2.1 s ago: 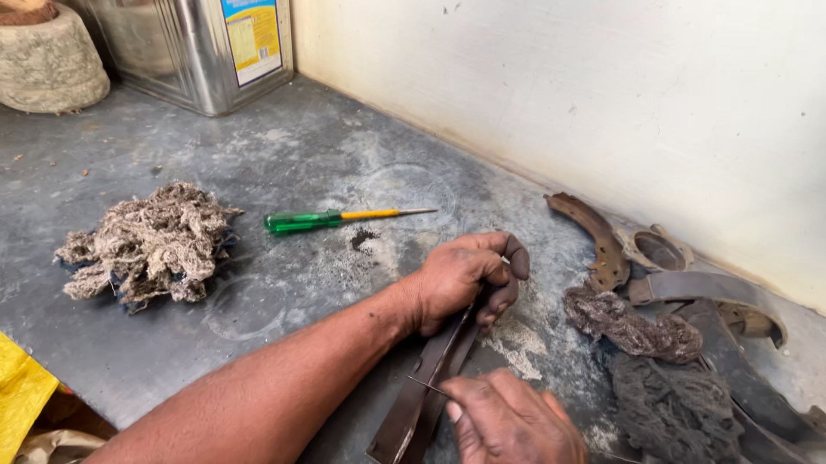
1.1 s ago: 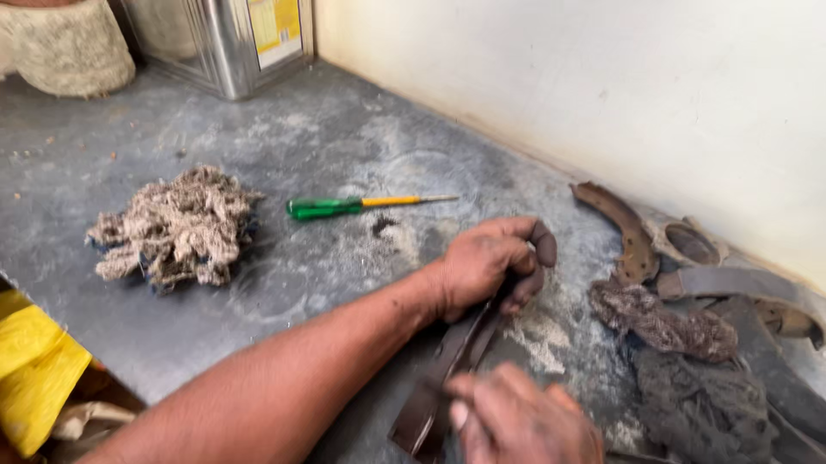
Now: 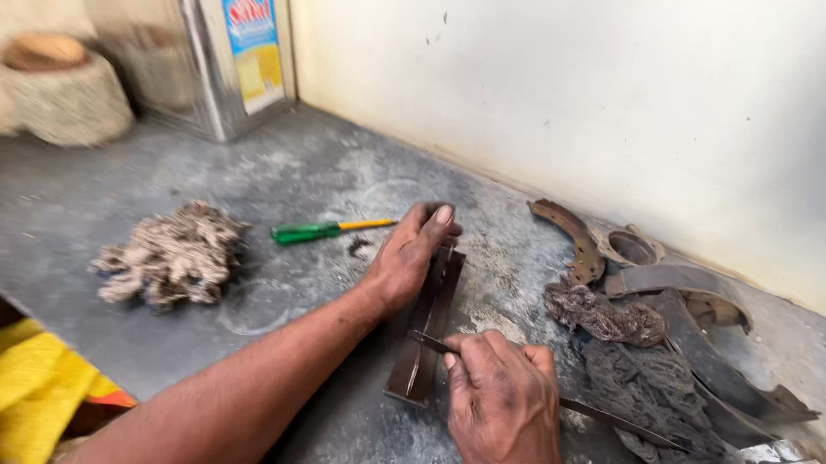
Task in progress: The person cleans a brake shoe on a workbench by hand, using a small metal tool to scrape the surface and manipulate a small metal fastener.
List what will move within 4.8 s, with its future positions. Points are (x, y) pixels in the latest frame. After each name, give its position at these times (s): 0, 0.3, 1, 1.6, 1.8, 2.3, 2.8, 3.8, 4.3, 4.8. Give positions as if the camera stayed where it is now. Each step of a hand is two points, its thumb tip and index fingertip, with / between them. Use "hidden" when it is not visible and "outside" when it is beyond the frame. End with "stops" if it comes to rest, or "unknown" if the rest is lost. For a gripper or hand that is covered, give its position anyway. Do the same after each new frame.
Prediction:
dark curved brake shoe: (429, 325) (435, 329) (434, 372) (428, 393) (434, 380) (428, 368) (419, 381) (369, 379) (388, 376) (407, 383)
flat metal hacksaw blade: (439, 344) (437, 349) (452, 355) (444, 359) (466, 326) (447, 371) (466, 330) (783, 420) (512, 305) (489, 327)
left hand: (446, 209)/(451, 210) (414, 382)/(383, 306) (447, 462)/(432, 376) outside/(420, 394) (422, 458)/(424, 378) (408, 395)/(424, 367) (389, 348)/(410, 357) (325, 300)/(354, 340) (351, 327)/(364, 355) (395, 325)/(391, 369)
right hand: (452, 359)/(452, 340) (451, 356)/(452, 343) (466, 367)/(471, 350) (455, 366)/(456, 358) (486, 346)/(490, 330) (457, 373)/(460, 375) (491, 333)/(488, 333) (820, 254)/outside (532, 331)/(529, 286) (495, 353)/(496, 307)

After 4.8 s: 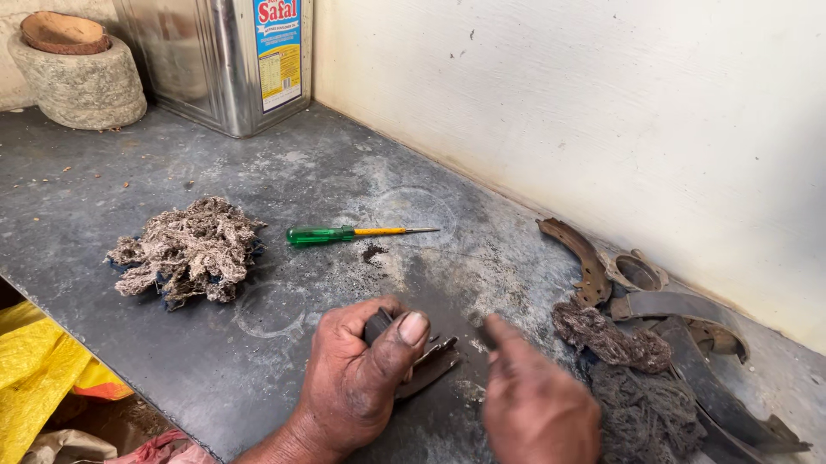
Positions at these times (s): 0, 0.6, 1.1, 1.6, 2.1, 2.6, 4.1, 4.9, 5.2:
dark curved brake shoe: (421, 372) (421, 375) (427, 368) (435, 364) stops
flat metal hacksaw blade: (487, 335) (446, 341) (438, 332) (443, 327) (460, 335) (457, 339) (444, 332) (444, 334) (463, 344)
left hand: (416, 322)/(408, 360) (406, 322)/(406, 358) (424, 317)/(412, 355) (431, 299)/(421, 343) (420, 310)/(415, 351) (420, 308)/(417, 352) (433, 309)/(422, 353) (435, 301)/(421, 347) (442, 303)/(428, 347)
right hand: (491, 358)/(493, 318) (457, 357)/(455, 320) (455, 358)/(447, 308) (463, 363)/(454, 313) (466, 370)/(466, 334) (462, 364)/(458, 325) (465, 359)/(458, 318) (461, 344)/(452, 302) (459, 357)/(464, 318)

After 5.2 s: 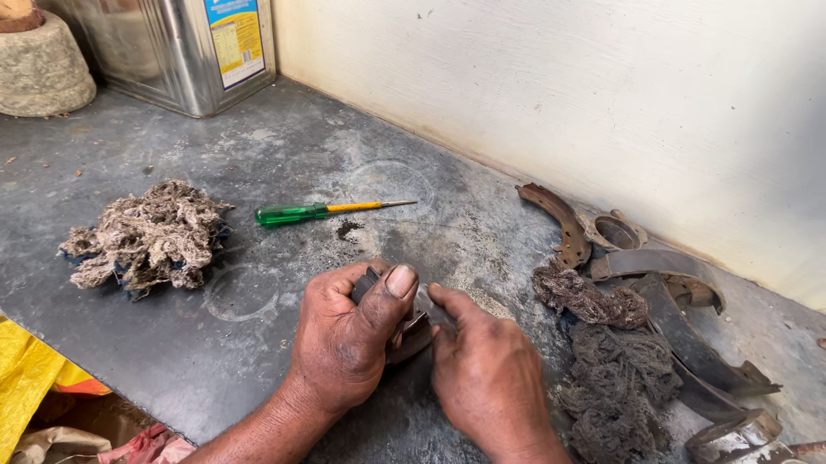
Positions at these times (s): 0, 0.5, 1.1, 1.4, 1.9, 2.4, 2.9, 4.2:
flat metal hacksaw blade: (439, 316) (439, 317) (468, 299) (439, 315) (436, 321) (434, 319) (445, 318) (438, 316)
left hand: (408, 273)/(399, 320) (410, 271)/(399, 320) (396, 255)/(389, 306) (410, 265)/(397, 314) (409, 263)/(395, 320) (420, 261)/(407, 315) (420, 252)/(402, 316) (403, 257)/(394, 311)
right hand: (435, 329)/(439, 289) (435, 328)/(439, 293) (477, 334)/(474, 281) (447, 348)/(444, 301) (451, 332)/(430, 294) (450, 332)/(432, 301) (448, 334)/(448, 283) (442, 337)/(441, 294)

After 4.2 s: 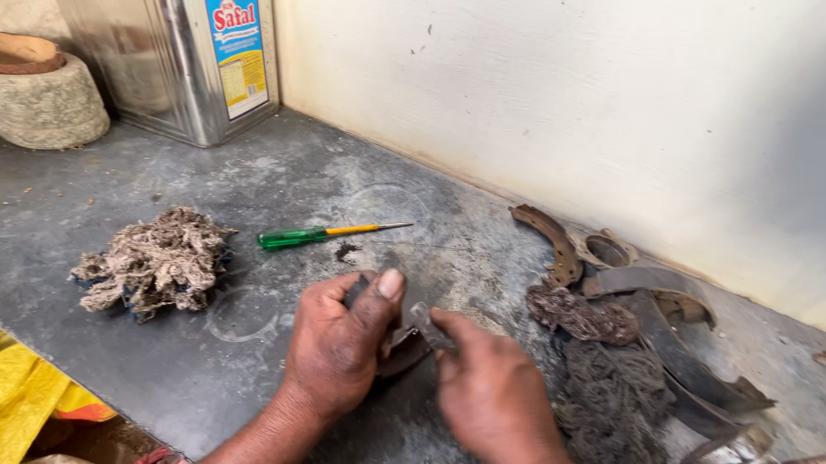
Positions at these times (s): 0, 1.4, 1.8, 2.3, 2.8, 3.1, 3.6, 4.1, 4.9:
dark curved brake shoe: (401, 356) (392, 352) (397, 354) (397, 352) (391, 364) (384, 361) (384, 365) (379, 364) (386, 361)
flat metal hacksaw blade: (432, 331) (417, 322) (416, 324) (423, 322) (409, 348) (466, 330) (429, 333) (435, 331) (436, 334)
left hand: (395, 274)/(387, 327) (393, 276)/(388, 326) (403, 281)/(394, 331) (401, 279)/(389, 332) (398, 285)/(389, 334) (362, 290)/(357, 341) (358, 298)/(356, 345) (351, 299)/(351, 346) (368, 292)/(360, 342)
right hand: (436, 351)/(435, 310) (429, 339)/(421, 294) (421, 340)/(419, 307) (425, 341)/(427, 298) (413, 354)/(403, 309) (471, 348)/(467, 297) (439, 351)/(433, 311) (453, 358)/(448, 317) (456, 369)/(452, 335)

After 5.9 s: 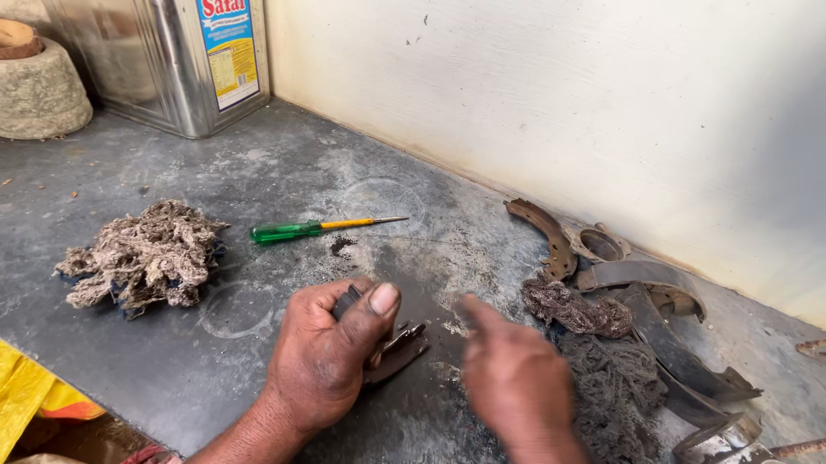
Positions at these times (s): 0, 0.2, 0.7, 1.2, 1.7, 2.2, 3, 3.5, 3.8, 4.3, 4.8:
dark curved brake shoe: (392, 357) (394, 359) (398, 353) (397, 357) (394, 355) (392, 355) (397, 355) (393, 354) (391, 355) (368, 354) (387, 374)
flat metal hacksaw blade: (462, 318) (441, 327) (428, 312) (423, 325) (437, 324) (421, 324) (412, 325) (433, 314) (442, 339) (456, 345) (441, 320)
left hand: (389, 289)/(373, 341) (391, 284)/(375, 339) (398, 282)/(379, 336) (397, 286)/(382, 338) (392, 283)/(380, 337) (391, 284)/(377, 336) (400, 284)/(391, 332) (394, 280)/(379, 334) (401, 279)/(386, 335) (345, 240)/(355, 303) (339, 352)/(356, 373)
right hand: (482, 336)/(470, 306) (453, 341)/(438, 298) (439, 342)/(443, 305) (434, 346)/(438, 312) (447, 347)/(448, 307) (443, 358)/(439, 328) (420, 341)/(412, 299) (452, 345)/(452, 320) (450, 356)/(449, 323) (456, 363)/(461, 326) (453, 351)/(457, 309)

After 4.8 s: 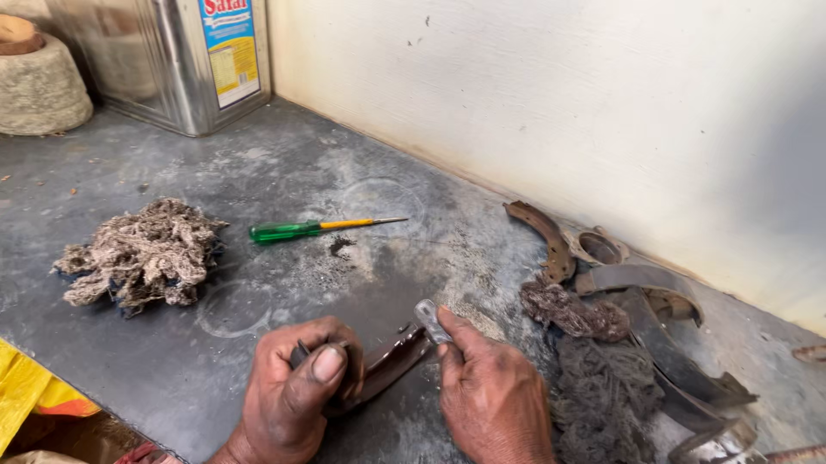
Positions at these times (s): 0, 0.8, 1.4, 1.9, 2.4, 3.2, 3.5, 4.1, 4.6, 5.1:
dark curved brake shoe: (378, 378) (373, 375) (367, 378) (369, 379) (366, 381) (367, 380) (366, 384) (367, 380) (364, 384) (360, 385)
flat metal hacksaw blade: (434, 324) (426, 321) (411, 323) (419, 326) (405, 335) (416, 325) (437, 320) (423, 325) (403, 336) (391, 342)
left hand: (330, 356)/(348, 377) (325, 368)/(342, 385) (324, 364)/(341, 382) (323, 371)/(344, 381) (318, 367)/(336, 383) (320, 364)/(338, 382) (321, 367)/(341, 385) (319, 359)/(338, 383) (317, 366)/(338, 383) (315, 359)/(324, 382)
right hand: (445, 354)/(449, 312) (435, 346)/(440, 313) (425, 350)/(428, 320) (422, 342)/(426, 301) (419, 350)/(420, 317) (415, 336)/(416, 300) (438, 328)/(441, 291) (446, 360)/(448, 333) (414, 357)/(413, 330) (405, 360)/(399, 328)

